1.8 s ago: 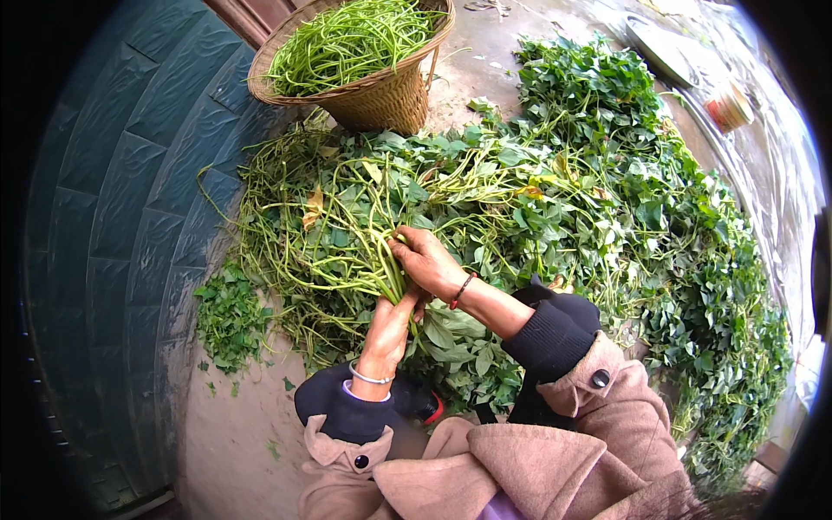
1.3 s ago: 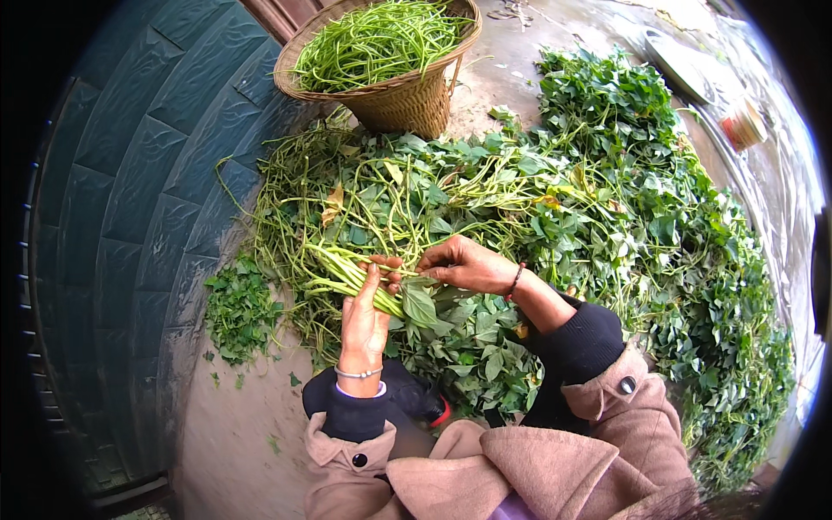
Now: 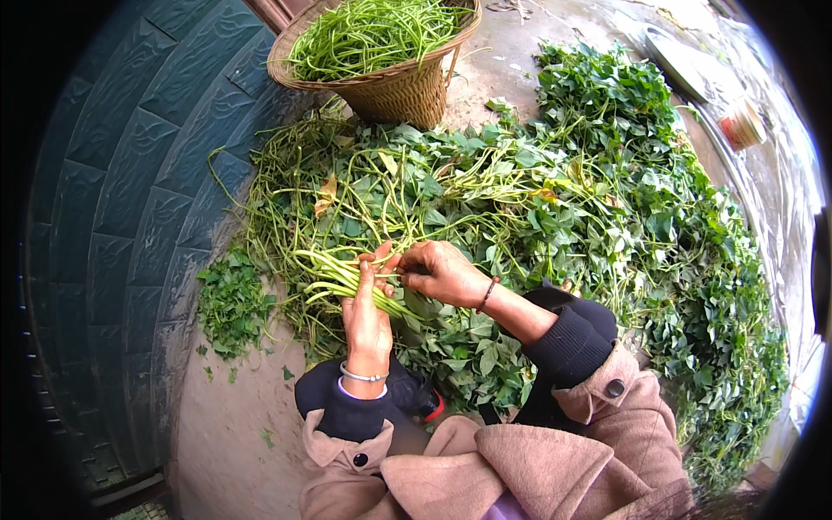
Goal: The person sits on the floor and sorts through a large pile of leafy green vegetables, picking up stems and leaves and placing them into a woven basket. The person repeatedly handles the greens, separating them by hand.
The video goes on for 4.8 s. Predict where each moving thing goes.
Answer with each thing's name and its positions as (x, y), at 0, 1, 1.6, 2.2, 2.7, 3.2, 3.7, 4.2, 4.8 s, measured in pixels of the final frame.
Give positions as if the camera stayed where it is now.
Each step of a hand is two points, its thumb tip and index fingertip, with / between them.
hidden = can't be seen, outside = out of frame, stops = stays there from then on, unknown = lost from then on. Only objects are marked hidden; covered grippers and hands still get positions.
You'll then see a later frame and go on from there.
bundle of green stems: (354, 283) (343, 288) (337, 288) (342, 286) (343, 287) (349, 287) (343, 288) (352, 288) (354, 293)
left hand: (363, 263)/(370, 254) (329, 262)/(343, 257) (328, 264)/(337, 262) (338, 262)/(348, 260) (337, 261)/(351, 260) (337, 263)/(345, 261) (329, 262)/(338, 263) (344, 262)/(352, 261) (333, 267)/(344, 265)
right hand: (408, 277)/(405, 272) (413, 279)/(409, 272) (402, 290)/(394, 277) (407, 289)/(404, 276) (410, 270)/(407, 262) (430, 241)/(429, 239) (408, 302)/(408, 293) (414, 275)/(414, 269) (435, 245)/(432, 237)

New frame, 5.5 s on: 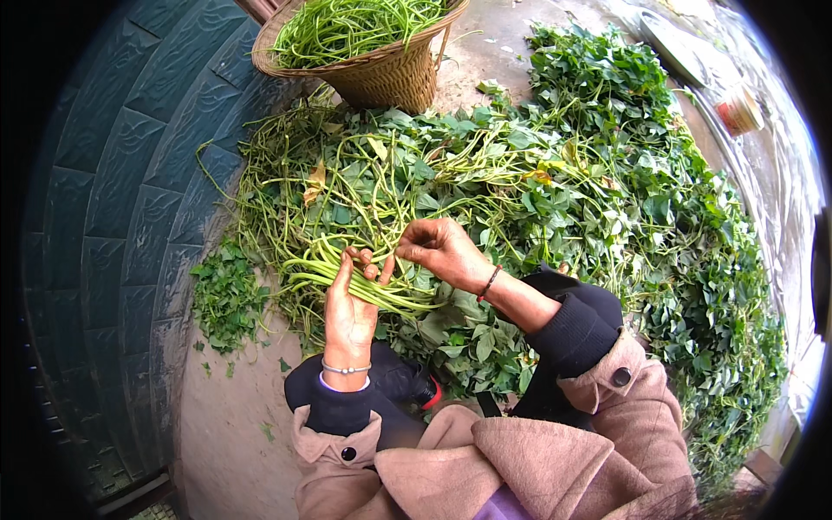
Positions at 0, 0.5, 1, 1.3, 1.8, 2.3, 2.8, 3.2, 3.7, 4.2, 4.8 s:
bundle of green stems: (351, 285) (332, 287) (340, 288) (329, 286) (328, 283) (330, 283) (326, 284) (325, 284) (329, 284) (323, 287) (324, 288)
left hand: (343, 254)/(352, 254) (300, 262)/(309, 261) (313, 259)/(321, 260) (298, 260)/(305, 261) (306, 255)/(315, 258) (306, 256)/(313, 255) (298, 256)/(304, 258) (296, 258)/(303, 260) (304, 256)/(310, 256) (291, 259)/(295, 260) (284, 261)/(287, 262)
right hand: (402, 252)/(408, 250) (417, 288)/(407, 276) (433, 228)/(430, 230) (416, 258)/(414, 242) (413, 283)/(411, 273) (435, 217)/(427, 221) (408, 292)/(410, 276) (412, 276)/(415, 267) (408, 275)/(411, 265) (429, 276)/(412, 262) (433, 233)/(432, 233)

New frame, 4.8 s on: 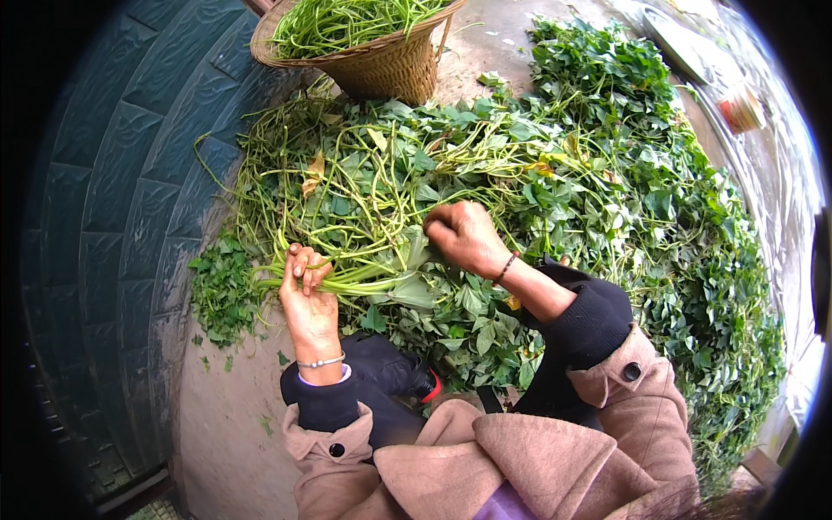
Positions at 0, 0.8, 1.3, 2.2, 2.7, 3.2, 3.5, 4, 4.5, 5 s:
left hand: (282, 252)/(285, 253) (274, 253)/(280, 255) (290, 252)/(299, 254) (285, 254)/(290, 259) (272, 253)/(276, 259) (274, 250)/(286, 248) (312, 245)/(324, 242) (322, 233)/(334, 223) (349, 23)/(358, 28) (457, 205)/(459, 204)
right hand: (435, 224)/(433, 224) (406, 287)/(412, 288) (421, 239)/(421, 241) (417, 239)/(411, 239) (410, 276)/(406, 265) (437, 221)/(441, 228) (428, 254)/(433, 242) (448, 210)/(454, 208) (459, 173)/(472, 177) (598, 89)/(589, 92)

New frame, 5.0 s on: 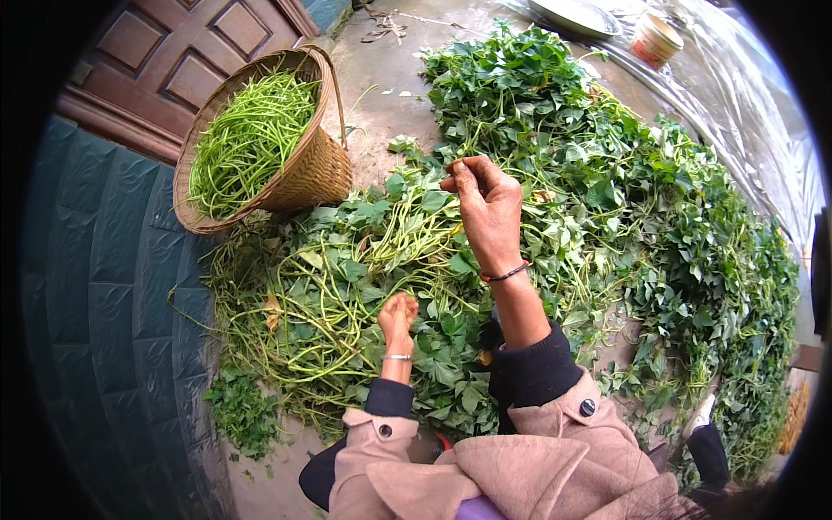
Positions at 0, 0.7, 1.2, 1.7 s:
leafy green vine: (429, 239) (445, 238) (449, 247) (459, 228)
left hand: (400, 295)/(403, 292) (438, 298)/(429, 287) (351, 250)/(356, 247) (430, 279)/(419, 260)
right hand: (459, 165)/(454, 170) (466, 163)/(457, 169) (469, 164)/(457, 170) (485, 158)/(474, 162)

